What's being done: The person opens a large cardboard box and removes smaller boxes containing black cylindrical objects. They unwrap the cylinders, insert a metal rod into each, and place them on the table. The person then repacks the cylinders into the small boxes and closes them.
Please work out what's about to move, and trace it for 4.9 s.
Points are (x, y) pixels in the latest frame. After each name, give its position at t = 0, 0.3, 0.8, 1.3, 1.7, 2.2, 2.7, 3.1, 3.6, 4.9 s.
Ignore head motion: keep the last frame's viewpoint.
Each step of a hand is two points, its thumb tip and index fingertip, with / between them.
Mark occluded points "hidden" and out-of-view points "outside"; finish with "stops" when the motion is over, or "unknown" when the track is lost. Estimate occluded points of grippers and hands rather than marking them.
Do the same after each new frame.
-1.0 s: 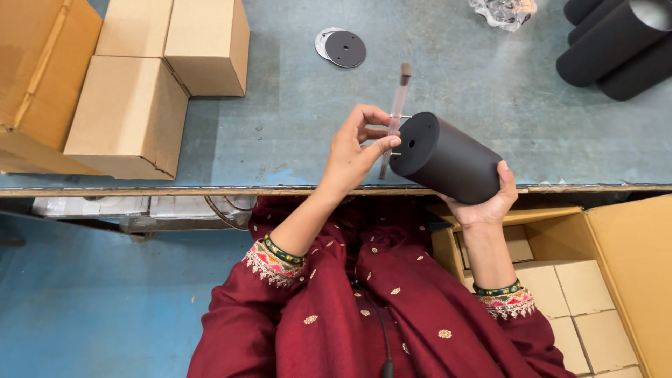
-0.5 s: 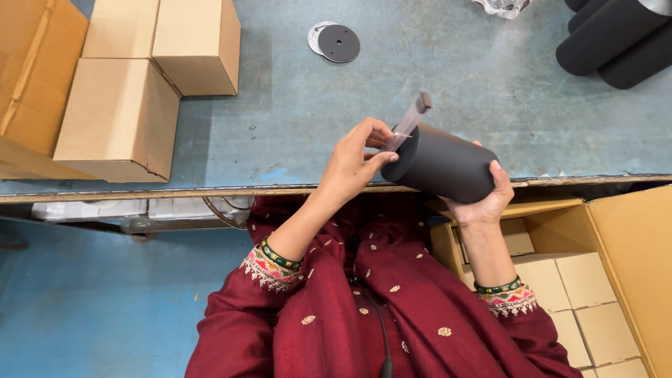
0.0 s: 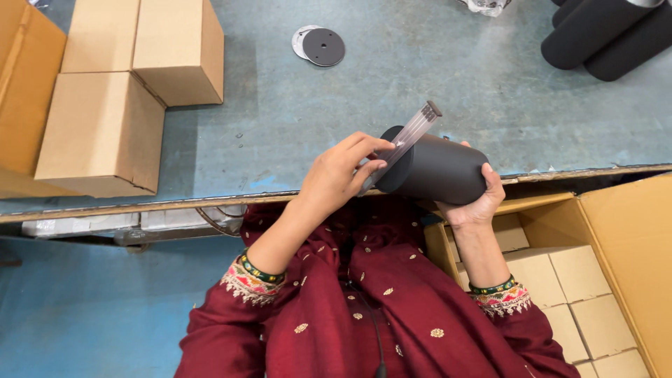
black cylinder: (433, 167) (432, 169) (423, 176) (412, 225) (407, 230) (410, 237) (400, 254) (431, 223) (456, 144) (441, 129)
flat metal bar tool with two pins: (399, 148) (400, 153) (389, 157) (372, 253) (373, 247) (374, 241) (367, 253) (369, 222) (285, 154) (300, 158)
left hand: (380, 164)/(391, 143) (365, 168)/(401, 156) (373, 162)/(387, 166) (352, 261)/(381, 252) (353, 281)/(377, 250) (354, 281)/(389, 244) (346, 298)/(379, 251) (370, 239)/(372, 217) (279, 141)/(291, 146) (302, 148)/(304, 155)
right hand: (486, 166)/(463, 143) (486, 162)/(456, 140) (473, 159)/(438, 144) (447, 185)/(402, 171) (445, 191)/(402, 179) (449, 202)/(413, 192) (432, 221)/(398, 217) (475, 195)/(438, 186) (504, 133)/(500, 115) (441, 171)/(488, 131)

